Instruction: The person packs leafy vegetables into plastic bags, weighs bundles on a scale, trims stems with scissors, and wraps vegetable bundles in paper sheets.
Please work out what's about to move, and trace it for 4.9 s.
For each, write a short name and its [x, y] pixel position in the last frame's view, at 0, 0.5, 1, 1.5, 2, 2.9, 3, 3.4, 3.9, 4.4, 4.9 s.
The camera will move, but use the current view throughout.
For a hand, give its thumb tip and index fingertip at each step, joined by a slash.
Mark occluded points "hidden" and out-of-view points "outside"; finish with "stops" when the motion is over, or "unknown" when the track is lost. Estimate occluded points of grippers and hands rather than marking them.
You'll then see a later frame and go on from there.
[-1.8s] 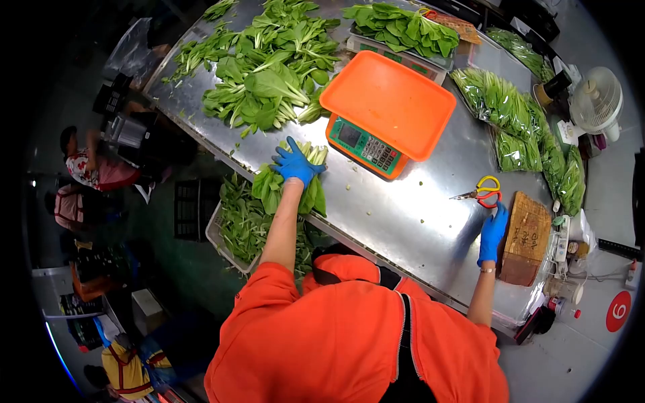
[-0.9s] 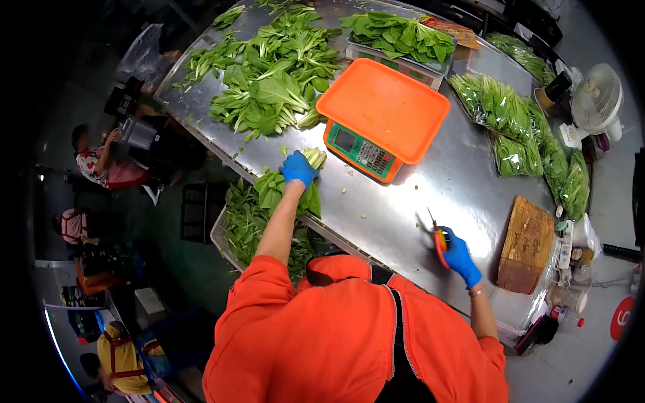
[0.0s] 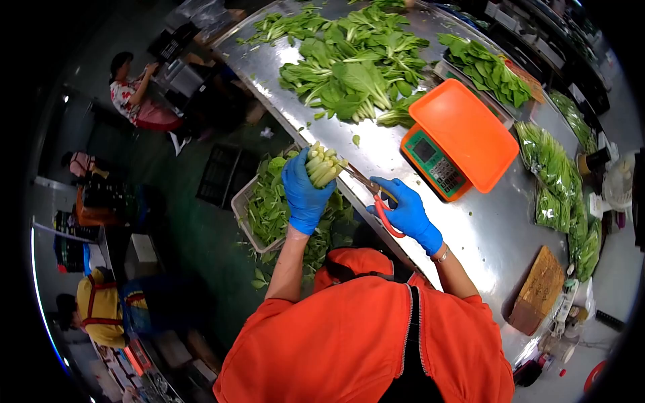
bunch of bok choy: [319, 176] [284, 198] [271, 212] [280, 208] [288, 207] [276, 216] [276, 217] [276, 223] [284, 229] [288, 236] [292, 238]
red and yellow scissors: [375, 191] [340, 206] [329, 212] [333, 215] [339, 215] [348, 209] [348, 209] [353, 211] [352, 218] [356, 220] [356, 214]
left hand: [331, 177]/[307, 150] [298, 199]/[267, 177] [284, 214]/[252, 196] [294, 210]/[264, 188] [303, 208]/[272, 187] [301, 219]/[283, 188] [301, 220]/[285, 189] [301, 226]/[290, 195] [309, 235]/[295, 202] [310, 242]/[300, 209] [313, 246]/[303, 212]
right hand: [370, 209]/[373, 181] [335, 223]/[335, 194] [328, 224]/[328, 203] [329, 234]/[331, 206] [331, 231]/[336, 207] [342, 223]/[348, 204] [343, 223]/[350, 204] [348, 228]/[357, 206] [349, 232]/[354, 214] [358, 234]/[359, 213] [353, 227]/[355, 204]

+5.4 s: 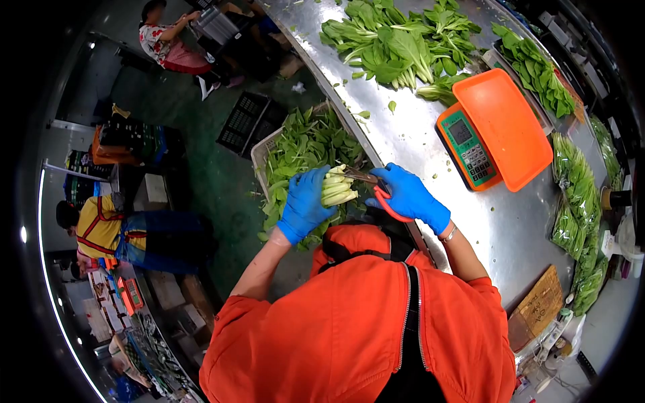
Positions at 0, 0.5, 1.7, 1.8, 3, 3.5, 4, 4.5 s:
bunch of bok choy: [312, 194] [310, 193] [307, 190] [308, 190] [384, 147] [503, 104] [530, 87] [509, 117]
red and yellow scissors: [376, 182] [370, 187] [375, 186] [375, 186] [506, 254] [515, 258] [529, 256] [539, 251]
left hand: [335, 207]/[329, 166] [333, 206]/[322, 167] [330, 203]/[321, 163] [331, 203]/[321, 163] [381, 106]/[400, 114] [503, 81]/[495, 66] [511, 88]/[521, 39] [521, 124]/[513, 85]
right hand: [372, 199]/[376, 174] [368, 194]/[374, 181] [372, 197]/[375, 179] [372, 198]/[374, 182] [500, 258]/[508, 254] [506, 263]/[515, 259] [525, 239]/[533, 237] [572, 147]/[576, 148]

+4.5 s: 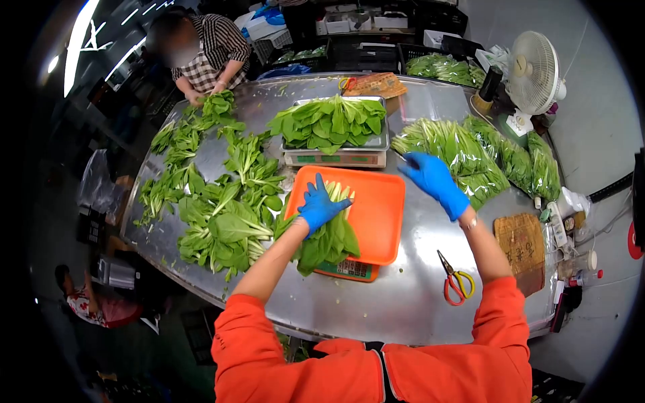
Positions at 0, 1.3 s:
bunch of bok choy: [326, 230] [306, 213]
large bunch of bok choy: [329, 122] [300, 106]
left hand: [349, 203]/[316, 176] [300, 107]/[289, 89]
right hand: [401, 169]/[407, 156] [300, 112]/[324, 90]

